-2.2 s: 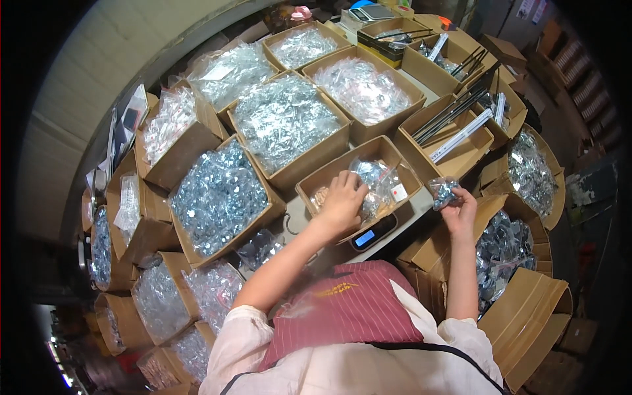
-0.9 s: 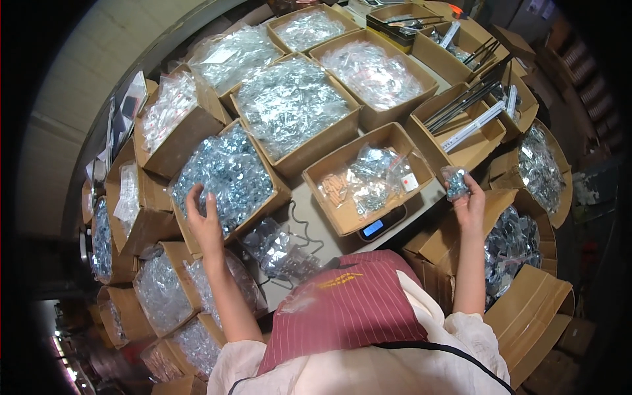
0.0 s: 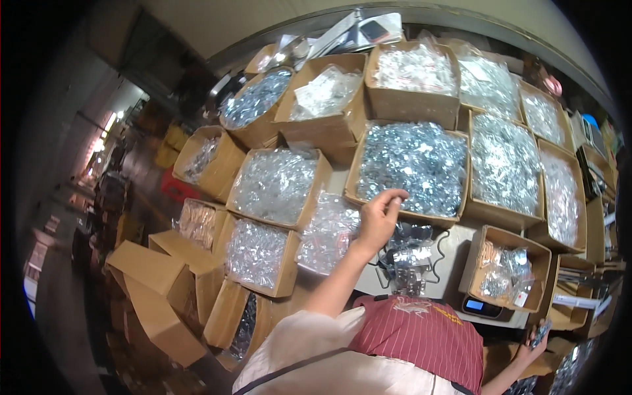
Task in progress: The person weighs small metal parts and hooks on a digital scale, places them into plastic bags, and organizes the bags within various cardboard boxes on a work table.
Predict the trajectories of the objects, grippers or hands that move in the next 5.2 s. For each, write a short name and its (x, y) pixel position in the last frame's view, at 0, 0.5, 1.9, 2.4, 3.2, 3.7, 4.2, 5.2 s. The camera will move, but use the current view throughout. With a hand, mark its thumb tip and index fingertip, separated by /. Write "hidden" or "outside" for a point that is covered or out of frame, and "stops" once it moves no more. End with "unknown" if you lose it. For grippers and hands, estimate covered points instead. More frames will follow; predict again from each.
small bag of bluish metal parts: (540, 334) hidden (516, 257) stops
small bag of metal brackets: hidden hidden (513, 289) (516, 282) (515, 272) (529, 269) (519, 275) (514, 275)
left hand: (398, 200)/(404, 197) (420, 233)/(426, 227) (414, 240)/(423, 236) (414, 239)/(423, 236) (500, 295)/(507, 261) (518, 280)/(523, 258) (512, 279)/(517, 262) (507, 269)/(511, 261)
right hand: (546, 328)/(548, 317) (553, 327)/(552, 312) (530, 271)/(532, 263) (528, 276)/(531, 271) (520, 289)/(530, 282) (533, 286)/(541, 282) (520, 292)/(530, 287) (514, 289)/(520, 276)

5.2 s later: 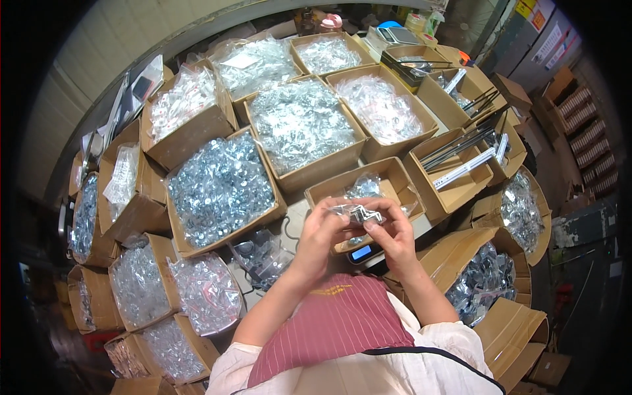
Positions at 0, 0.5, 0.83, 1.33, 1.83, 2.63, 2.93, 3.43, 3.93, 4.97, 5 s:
small bag of metal brackets: (359, 213) (375, 200) (398, 189) (396, 179) (410, 182) (430, 187) (424, 188) (425, 198) (421, 201) (434, 198) (434, 198)
small bag of metal brackets: hidden hidden hidden hidden hidden (72, 268) (110, 240) (284, 189) (322, 172) (321, 167) (321, 167)
left hand: (344, 216)/(348, 203) (314, 201)/(328, 197) (251, 215)/(257, 203) (100, 292)/(96, 289) (86, 249)/(85, 245) (68, 275)/(69, 268) (99, 248)/(103, 238) (258, 183)/(288, 191) (300, 170)/(332, 175) (305, 157)/(321, 162) (305, 158)/(320, 162)
right hand: (369, 225)/(367, 209) (402, 198)/(386, 189) (410, 190)/(392, 182) (397, 183)/(402, 162) (447, 214)/(447, 203) (434, 193)/(433, 181) (435, 186)/(424, 174) (435, 198)/(427, 186) (433, 200)/(424, 188) (452, 198)/(440, 185) (452, 198)/(440, 185)

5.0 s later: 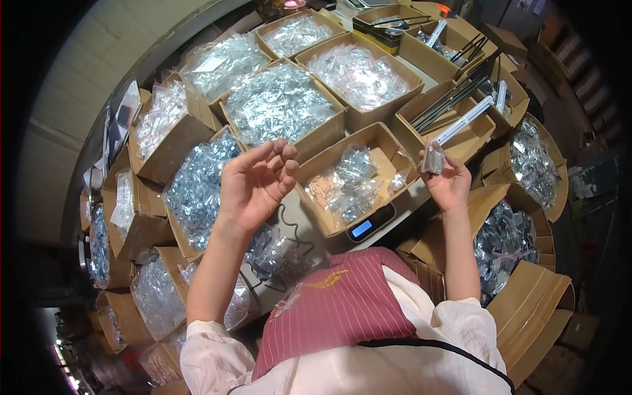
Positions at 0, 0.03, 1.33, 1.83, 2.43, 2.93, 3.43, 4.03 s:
small bag of metal brackets: (433, 159) (433, 159) (389, 181) (389, 181) (389, 181) (389, 181) hidden hidden
small bag of metal brackets: (283, 150) (283, 150) (324, 161) (190, 218) (107, 309) hidden hidden hidden
clear parts bags with red-dotted white piece: hidden hidden hidden hidden hidden hidden (367, 185) (313, 207)
left hand: (264, 144)/(282, 145) (265, 144)/(282, 145) (310, 158)/(315, 149) (190, 221)/(196, 213) (105, 318)/(105, 302) (183, 244)/(186, 231) (320, 219)/(319, 201) (309, 220)/(314, 195)
right hand: (449, 156)/(434, 144) (450, 156)/(434, 144) (447, 169)/(414, 139) (440, 158)/(429, 147) (467, 154)/(456, 142) (411, 173)/(405, 156) (383, 162)/(381, 162) (379, 177)/(381, 157)

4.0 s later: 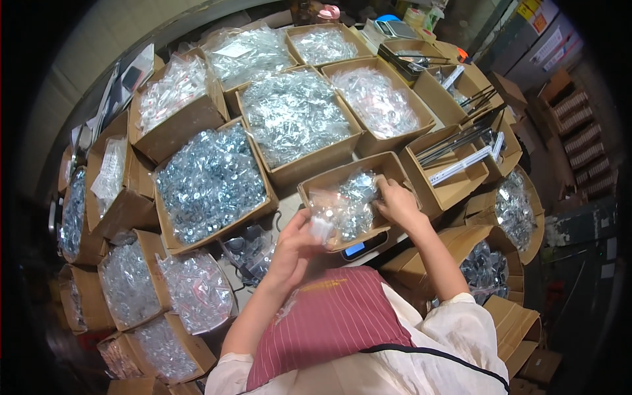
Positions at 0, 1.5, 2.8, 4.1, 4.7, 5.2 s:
clear parts bags with red-dotted white piece: (322, 222) (297, 256) (307, 265) (311, 261) stops
small bag of shiny fittings: hidden hidden (344, 198) (344, 198) (356, 186) (341, 215)
left hand: (318, 234)/(323, 211) (288, 233)/(307, 225) (299, 260)/(320, 253) (300, 247)/(318, 244) (302, 247)/(316, 239) (306, 244)/(324, 232)
right hand: (378, 203)/(383, 185) (373, 193)/(379, 186) (370, 186)/(370, 187) (355, 201)/(355, 207) (365, 186)/(366, 181) (360, 221)/(359, 200)

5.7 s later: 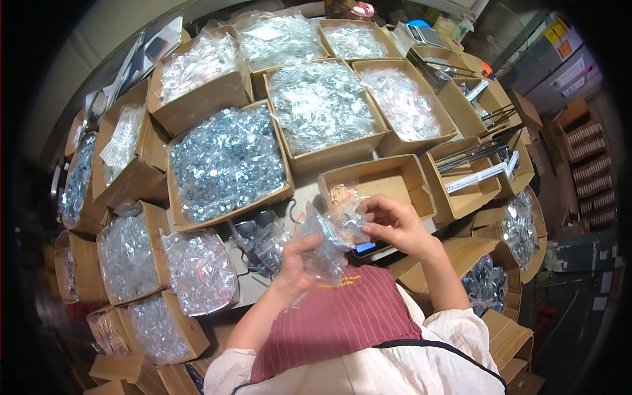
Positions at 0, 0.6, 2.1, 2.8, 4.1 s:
clear parts bags with red-dotted white piece: (324, 249) (324, 254) (307, 243) (303, 244) (291, 242)
small bag of silver screws: (364, 219) (364, 219) (364, 219) (368, 202) (396, 186)
small bag of shiny fittings: (351, 221) (369, 206) (393, 199) hidden hidden
left hand: (315, 233)/(331, 227) (315, 236)/(328, 232) (292, 226)/(305, 223) (289, 227)/(303, 223) (274, 224)/(288, 219)
right hand: (367, 228)/(361, 212) (378, 204)/(379, 193) (409, 176)/(405, 167) (383, 195)/(386, 196) (366, 198)/(367, 196)

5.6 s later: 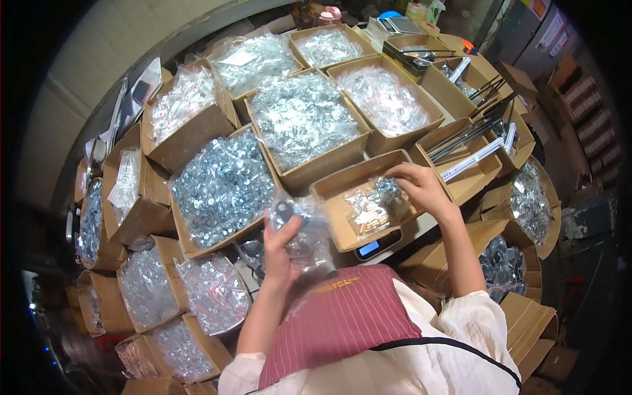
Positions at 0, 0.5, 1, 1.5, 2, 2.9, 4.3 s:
clear parts bags with red-dotted white piece: (301, 232) (357, 212) stops
left hand: (294, 217)/(292, 204) (354, 206)/(351, 186) (273, 216)/(277, 208) (286, 222)/(288, 213) (288, 226)/(289, 217) (297, 230)/(298, 220) unknown
right hand: (399, 182)/(391, 175) (437, 184)/(430, 178) (448, 179)/(442, 174) stops

